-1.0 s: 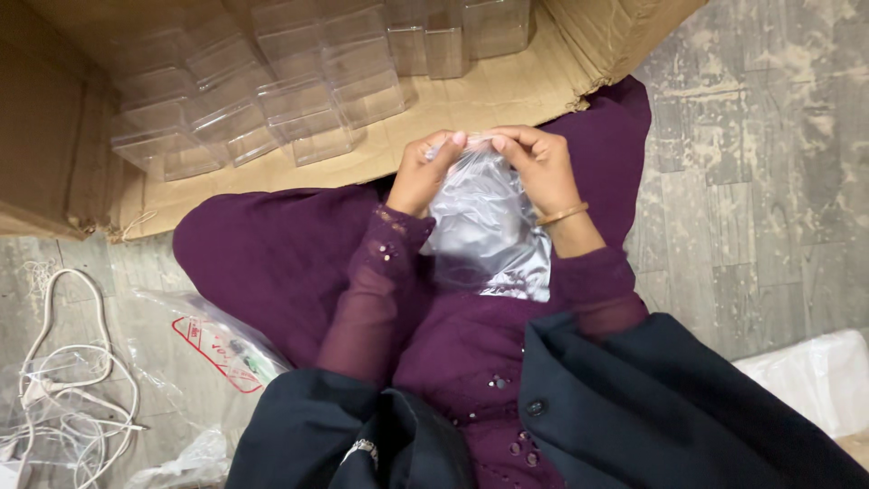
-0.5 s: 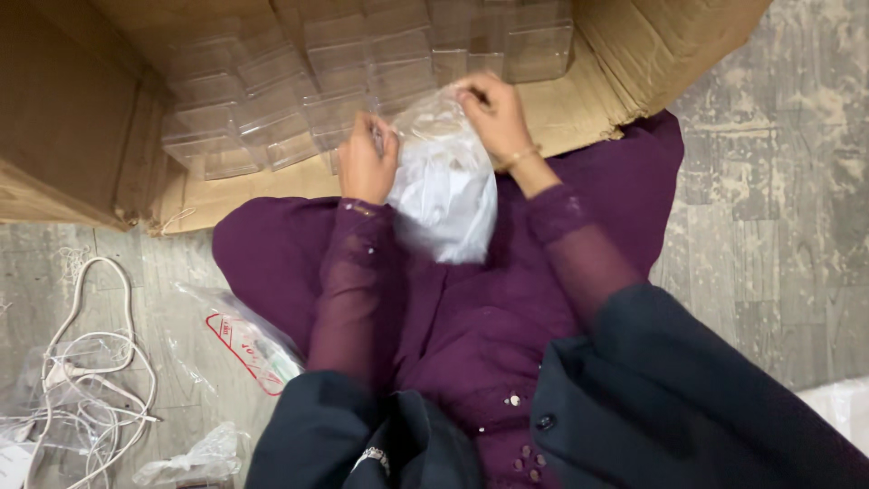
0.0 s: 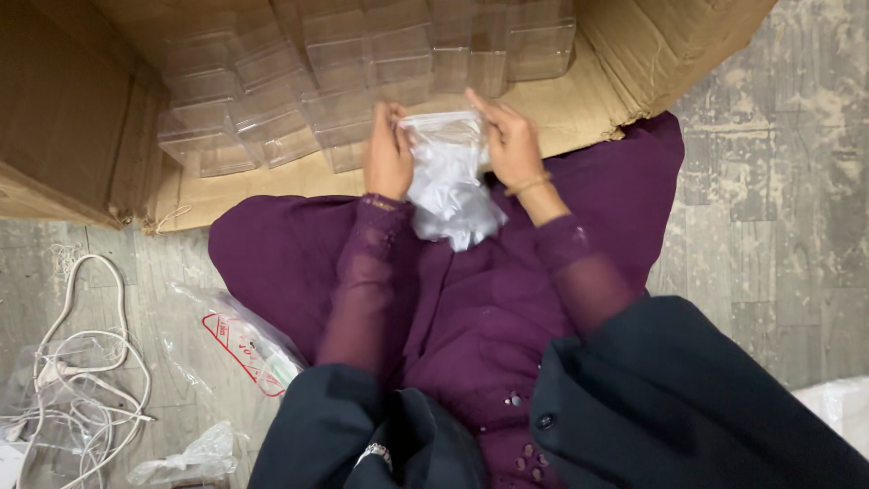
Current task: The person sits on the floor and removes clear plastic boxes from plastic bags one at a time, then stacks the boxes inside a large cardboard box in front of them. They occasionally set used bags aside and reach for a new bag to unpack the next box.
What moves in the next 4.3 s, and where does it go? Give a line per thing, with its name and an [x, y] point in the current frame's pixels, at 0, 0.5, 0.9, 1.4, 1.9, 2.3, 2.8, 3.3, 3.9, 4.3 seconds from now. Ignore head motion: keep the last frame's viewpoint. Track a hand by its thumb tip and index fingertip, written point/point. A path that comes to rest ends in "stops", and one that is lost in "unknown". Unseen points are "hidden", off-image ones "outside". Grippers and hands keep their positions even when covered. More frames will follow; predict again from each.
bunch of clear plastic bags: [455, 211] [476, 255] [462, 269] [493, 234] [483, 243] [484, 251] [448, 260] [436, 242] [446, 263] [486, 242]
clear plastic bag: [444, 163] [466, 208] [492, 250] [685, 200] hidden hidden hidden hidden hidden hidden
clear plastic bag: hidden hidden hidden hidden [487, 219] [484, 224] [431, 193] [428, 188] [469, 236] [695, 158]
clear plastic box: [443, 152] [467, 209] [499, 273] [689, 206] hidden hidden hidden hidden hidden hidden
clear plastic box: [339, 130] [339, 130] [339, 130] [339, 130] [339, 130] [339, 130] [339, 130] [422, 169] [470, 234] [712, 161]
left hand: [401, 128]/[401, 108] [428, 166]/[430, 165] [486, 152]/[490, 162] [479, 156]/[486, 130] [477, 162]/[488, 148] [465, 154]/[478, 164] [374, 159]/[369, 165] [375, 144]/[376, 145] [436, 152]/[436, 155] [474, 150]/[481, 145]
right hand: [496, 129]/[471, 91] [505, 154]/[499, 154] [527, 209]/[503, 216] [740, 186]/[730, 185] [508, 181]/[509, 158] [505, 172]/[503, 168] [473, 138]/[465, 137] [463, 122]/[451, 108] [482, 173]/[461, 188] [765, 155]/[739, 141]

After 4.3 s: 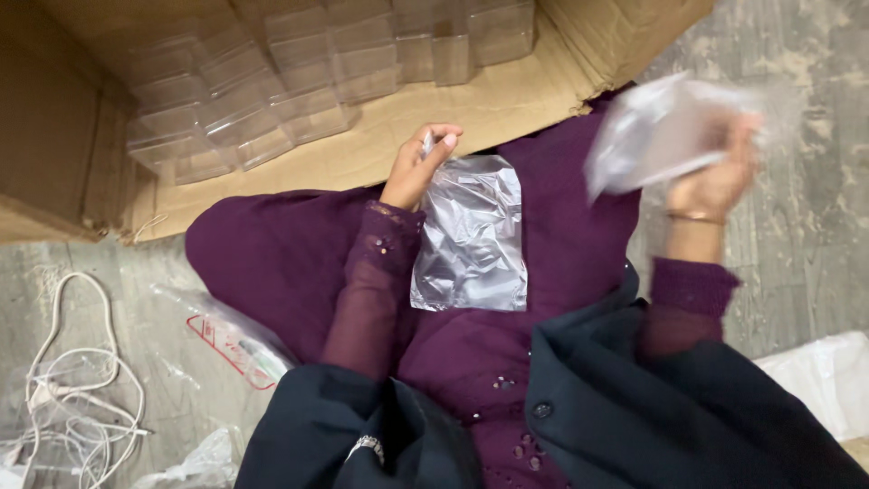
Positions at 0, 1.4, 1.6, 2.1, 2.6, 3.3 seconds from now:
bunch of clear plastic bags: [470, 231] [457, 232] [408, 219] [390, 196] [443, 213] [444, 195]
clear plastic bag: hidden [452, 209] [399, 173] [373, 156] [446, 186] [719, 151]
clear plastic box: [308, 109] [308, 109] [308, 109] [358, 137] [443, 188] [727, 151]
left hand: [450, 141]/[458, 135] [387, 144]/[400, 155] [340, 130]/[332, 137] [317, 114]/[311, 97] [391, 145]/[391, 147] [431, 133]/[421, 94]
right hand: [735, 124]/[710, 112] [498, 138]/[491, 160] [423, 106]/[420, 106] [401, 111]/[373, 89] [454, 134]/[450, 132] [772, 138]/[754, 138]

